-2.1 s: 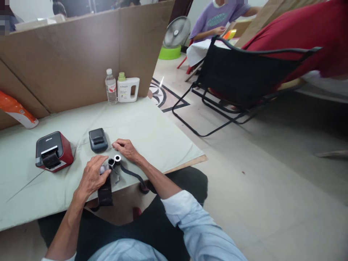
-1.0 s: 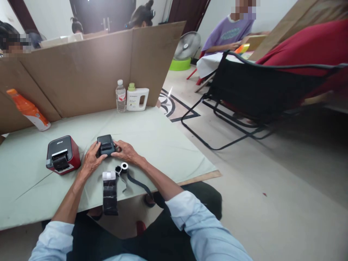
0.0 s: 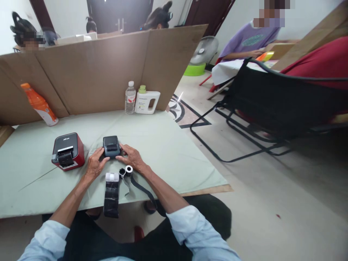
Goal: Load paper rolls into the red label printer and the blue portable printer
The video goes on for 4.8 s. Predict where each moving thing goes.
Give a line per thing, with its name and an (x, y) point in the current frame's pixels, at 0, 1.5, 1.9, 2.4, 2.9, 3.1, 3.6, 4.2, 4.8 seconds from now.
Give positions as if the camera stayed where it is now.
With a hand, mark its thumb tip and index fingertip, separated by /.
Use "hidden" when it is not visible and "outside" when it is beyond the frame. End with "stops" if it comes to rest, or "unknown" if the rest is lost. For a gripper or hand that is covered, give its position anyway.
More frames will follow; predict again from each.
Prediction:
left hand: (107, 156)/(106, 148) (105, 145)/(103, 144) (104, 145)/(103, 144) (104, 144)/(103, 140) (105, 132)/(105, 132) (105, 127)/(106, 132) (109, 147)/(111, 143) (108, 139)/(110, 141) (111, 138)/(111, 136)
right hand: (116, 157)/(116, 144) (116, 158)/(116, 144) (116, 158)/(116, 144) (115, 157)/(116, 143) (115, 157)/(116, 143) (116, 157)/(116, 142) (116, 156)/(116, 142) (116, 153)/(116, 141) (113, 134)/(112, 136)

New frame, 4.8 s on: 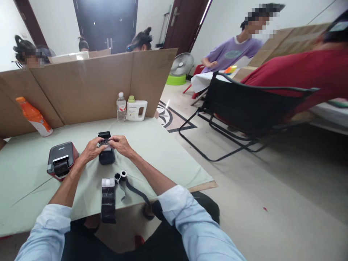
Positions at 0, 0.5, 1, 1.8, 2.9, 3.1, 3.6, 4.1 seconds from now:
small black paper roll: (117, 178) (117, 178) (117, 178) (117, 172) (114, 167) (118, 167) (104, 150) (105, 149)
small grey-white paper roll: (104, 144) (131, 159) (135, 172) (134, 171) hidden hidden (131, 176) (131, 176)
left hand: (107, 146)/(107, 144) (124, 158)/(129, 159) (126, 167)/(134, 166) (111, 170)/(117, 165) (113, 170)/(113, 163) (114, 171)/(117, 165) (99, 151)/(105, 148) (101, 149)/(106, 146)
right hand: (108, 142)/(107, 144) (140, 160)/(140, 162) (147, 189)/(144, 191) (140, 175)/(136, 170) (117, 167)/(117, 167) (119, 168)/(117, 168) (111, 153)/(106, 153) (111, 152)/(107, 152)

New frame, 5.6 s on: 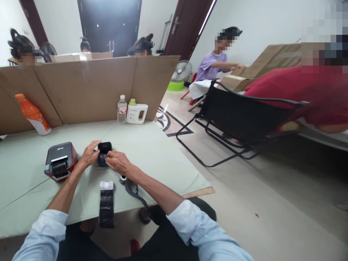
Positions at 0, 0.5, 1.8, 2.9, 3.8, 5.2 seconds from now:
left hand: (97, 151)/(103, 142) (101, 163)/(102, 150) (102, 166)/(99, 152) (104, 167)/(100, 152) (103, 167)/(100, 152) (104, 163)/(103, 155)
right hand: (106, 161)/(108, 163) (106, 164)/(107, 162) (111, 164)/(106, 152) (112, 163)/(107, 152) (112, 165)/(107, 152) (110, 157)/(110, 159)

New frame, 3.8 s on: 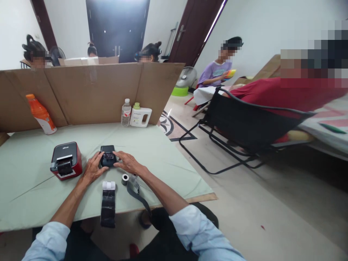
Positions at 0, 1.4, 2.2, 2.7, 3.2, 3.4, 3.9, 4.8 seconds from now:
blue portable printer: (108, 156) (109, 153) (135, 155) stops
red label printer: (66, 161) (66, 161) (66, 161) (67, 161) (89, 153) (101, 152) (104, 155) (104, 155)
left hand: (106, 167)/(104, 152) (107, 163)/(107, 155) (122, 159)/(124, 149) (57, 160)/(58, 160) (86, 154)/(85, 151) (100, 153)/(97, 150) (95, 161)/(94, 151) (97, 165)/(96, 157)
right hand: (115, 165)/(111, 153) (114, 157)/(114, 160) (139, 153)/(140, 147) (71, 166)/(71, 154) (93, 159)/(91, 148) (106, 157)/(103, 147) (116, 160)/(109, 152) (110, 166)/(108, 151)

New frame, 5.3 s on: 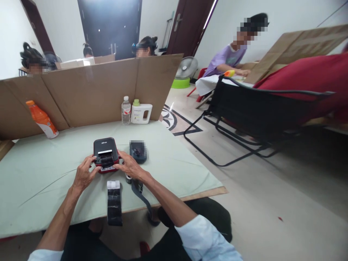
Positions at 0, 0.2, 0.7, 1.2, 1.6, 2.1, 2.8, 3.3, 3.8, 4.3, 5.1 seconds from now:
paper roll with glossy black strip: hidden hidden (106, 160) (106, 160) (107, 158) (102, 146) (89, 147) (71, 171) (69, 178) (89, 172) (119, 174)
left hand: (99, 166)/(97, 159) (99, 166)/(98, 159) (99, 165)/(98, 159) (99, 165)/(102, 156) (102, 159)/(106, 157) (103, 152)/(104, 148) (89, 151)/(89, 150) (65, 169)/(73, 164) (64, 177)/(70, 171) (84, 171)/(93, 166) (146, 174)/(150, 171)
right hand: (114, 166)/(111, 150) (114, 166)/(111, 150) (113, 166)/(111, 152) (117, 166)/(111, 149) (113, 159)/(107, 154) (104, 141)/(104, 146) (95, 144)/(92, 148) (86, 179)/(83, 180) (87, 187)/(85, 186) (130, 160)/(125, 155) (150, 176)/(145, 168)

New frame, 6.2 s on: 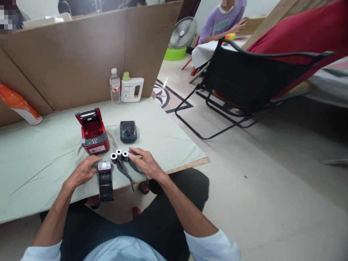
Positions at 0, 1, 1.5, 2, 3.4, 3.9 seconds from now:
white roll with wide black strip: (105, 176) (92, 176) (81, 178) (65, 182) hidden hidden
left hand: (94, 169)/(102, 160) (93, 170)/(97, 163) (89, 165)/(94, 157) (91, 164)/(94, 156) (101, 175)/(99, 140) (106, 171)/(105, 136)
right hand: (129, 155)/(126, 150) (108, 163)/(103, 151) (100, 161)/(98, 156) (100, 154)/(93, 154) (104, 159)/(102, 167) (108, 156)/(106, 164)

